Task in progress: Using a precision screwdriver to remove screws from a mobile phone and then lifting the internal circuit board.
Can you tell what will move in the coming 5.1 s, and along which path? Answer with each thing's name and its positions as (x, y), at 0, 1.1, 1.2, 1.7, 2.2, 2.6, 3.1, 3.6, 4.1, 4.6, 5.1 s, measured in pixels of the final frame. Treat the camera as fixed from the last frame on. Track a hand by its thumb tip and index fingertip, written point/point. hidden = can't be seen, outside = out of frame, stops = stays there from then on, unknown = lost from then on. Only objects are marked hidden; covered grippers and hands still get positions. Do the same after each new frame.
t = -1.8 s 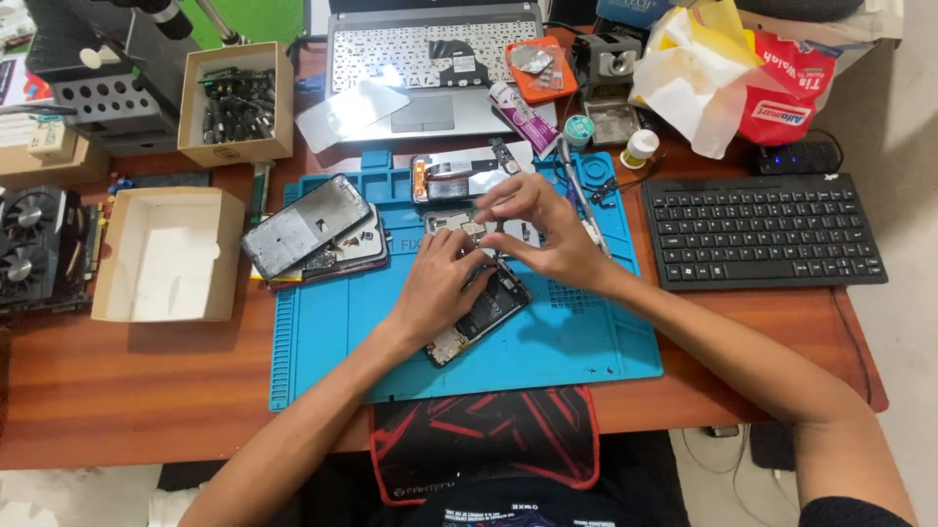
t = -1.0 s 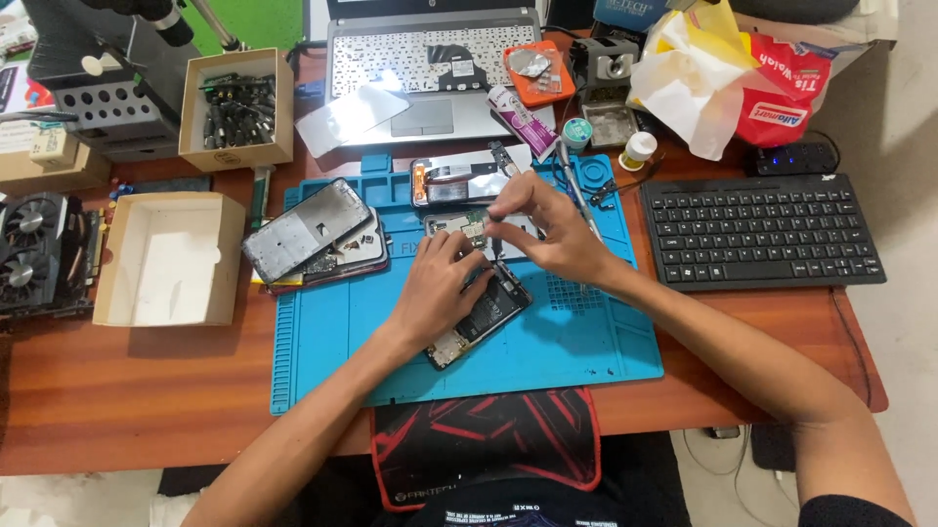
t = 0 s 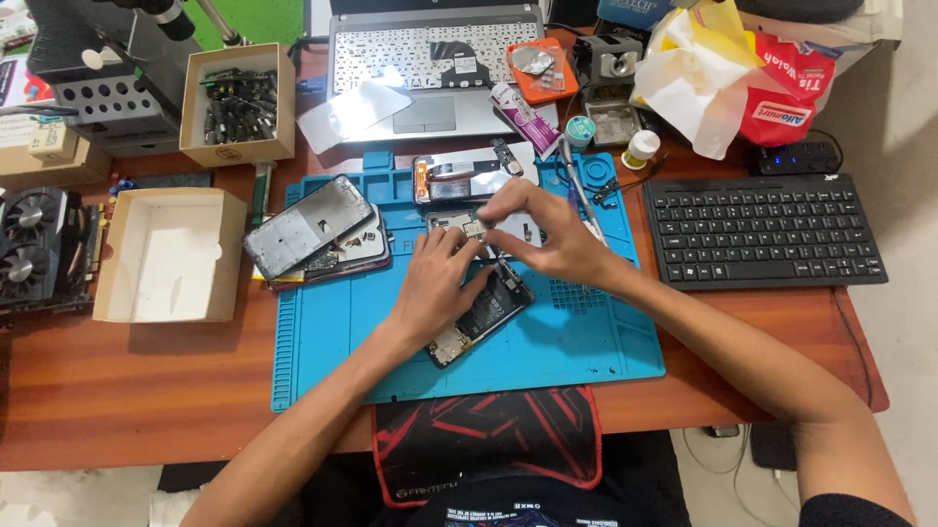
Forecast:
black precision screwdriver: (490, 243) (501, 222) (502, 222) (498, 231) (495, 238) stops
left hand: (488, 269)/(482, 261) (481, 255)/(480, 255) (480, 255)/(478, 253) (468, 243)/(466, 238) (468, 244)/(470, 245) (467, 244)/(470, 244) (470, 246)/(470, 246) (473, 248)/(473, 249) (483, 263)/(491, 260) (483, 261)/(492, 258) (490, 265)/(487, 261)
right hand: (487, 237)/(483, 214) (510, 210)/(504, 187) (511, 211)/(506, 187) (500, 220)/(494, 199) (495, 226)/(489, 205) (492, 226)/(488, 207) (491, 231)/(487, 214) stops

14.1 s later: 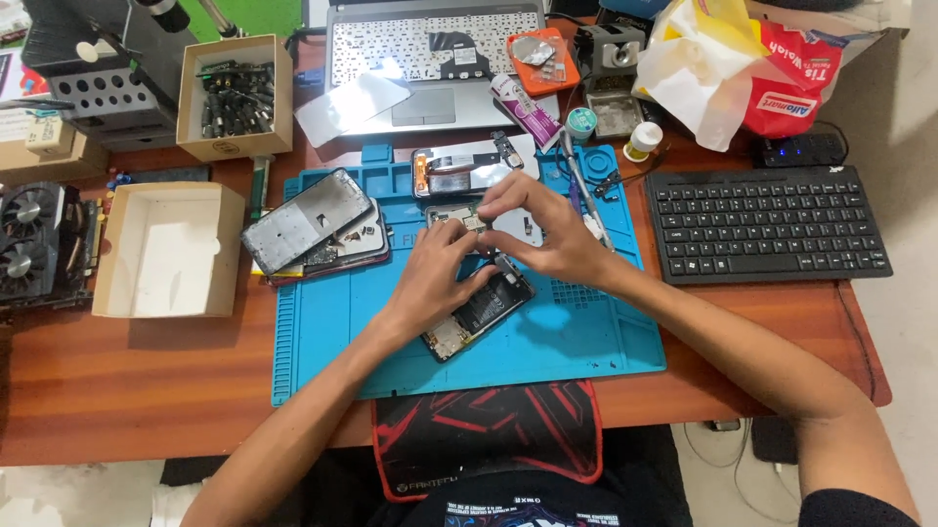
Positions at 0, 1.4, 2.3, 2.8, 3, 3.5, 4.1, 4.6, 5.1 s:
black precision screwdriver: (488, 242) (542, 269) (534, 276) (546, 272) (542, 274) (544, 256) (538, 258) (533, 260) (532, 253)
left hand: (493, 270)/(483, 258) (486, 248)/(485, 247) (491, 260)/(489, 257) stops
right hand: (486, 233)/(484, 210) (552, 256)/(558, 241) (541, 268)/(544, 256) (551, 258)/(562, 245) (546, 260)/(556, 250) (555, 242)/(563, 233) (544, 246)/(562, 239) (541, 245)/(545, 243) (542, 240)/(539, 229)

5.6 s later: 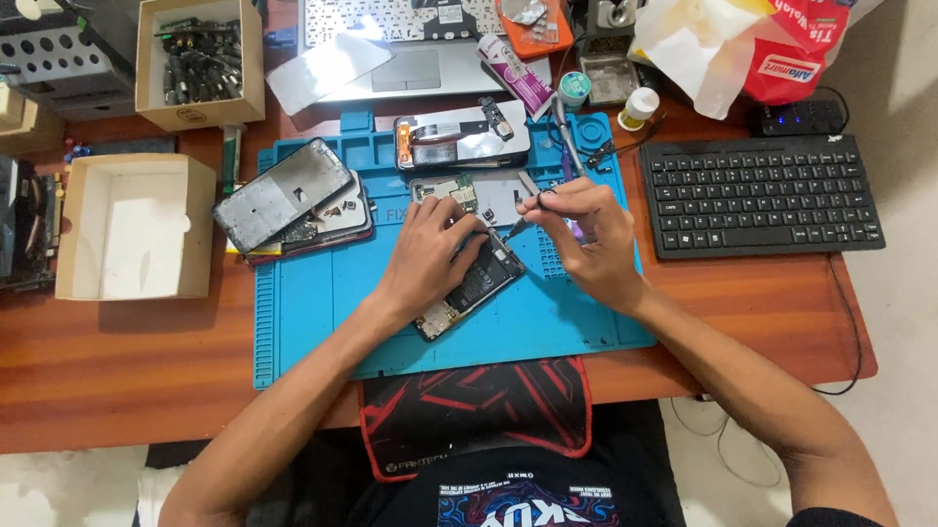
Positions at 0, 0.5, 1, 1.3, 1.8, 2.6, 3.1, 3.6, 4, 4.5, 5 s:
opened smartphone with exposed black battery: (467, 285) (467, 285) (467, 285) (467, 285) (467, 285) (466, 285) (466, 317) (478, 314) (485, 310) (483, 309) (481, 317)
black precision screwdriver: (523, 222) (517, 223) (519, 239) (516, 236) (529, 218) hidden hidden hidden (539, 254) (530, 259) (530, 246)
left hand: (482, 237)/(479, 235) (481, 237)/(478, 233) (476, 232)/(475, 230) (468, 224)/(468, 223) (466, 222)/(466, 224) (467, 222)/(465, 223) (474, 225)/(471, 224) (474, 228)/(472, 227) (485, 246)/(484, 238) (496, 263)/(492, 251) (495, 265)/(482, 256)
right hand: (533, 211)/(543, 199) (527, 216)/(526, 203) (530, 229)/(533, 216) (530, 228)/(535, 217) (531, 220)/(542, 208) (452, 327)/(445, 289) (454, 346)/(445, 295) (499, 348)/(466, 319) (533, 260)/(522, 243) (517, 268)/(518, 250) (511, 277)/(513, 249)

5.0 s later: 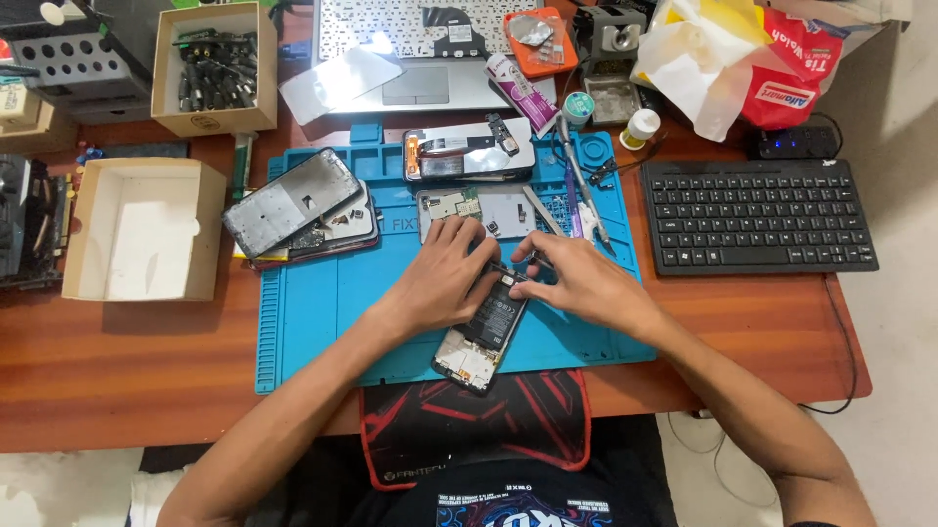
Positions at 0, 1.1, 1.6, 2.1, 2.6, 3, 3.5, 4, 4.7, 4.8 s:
black precision screwdriver: (533, 259) (536, 260) (533, 265) (527, 267) (527, 269) (562, 283) (603, 300) (550, 264) (539, 268) (541, 254)
left hand: (499, 276)/(487, 267) (509, 257)/(490, 254) (505, 253)/(484, 253) (494, 248)/(475, 249) (497, 249)/(482, 256) (495, 247)/(482, 255) (495, 247)/(484, 253) (512, 271)/(498, 264) (504, 262)/(496, 254) (506, 258)/(508, 255)
right hand: (515, 288)/(517, 261) (521, 289)/(524, 267) (520, 292)/(523, 275) (517, 283)/(514, 269) (521, 287)/(516, 258) (522, 287)/(521, 266) (532, 283)/(525, 277) (527, 300)/(536, 278) (504, 317)/(530, 279) (508, 303)/(527, 266)

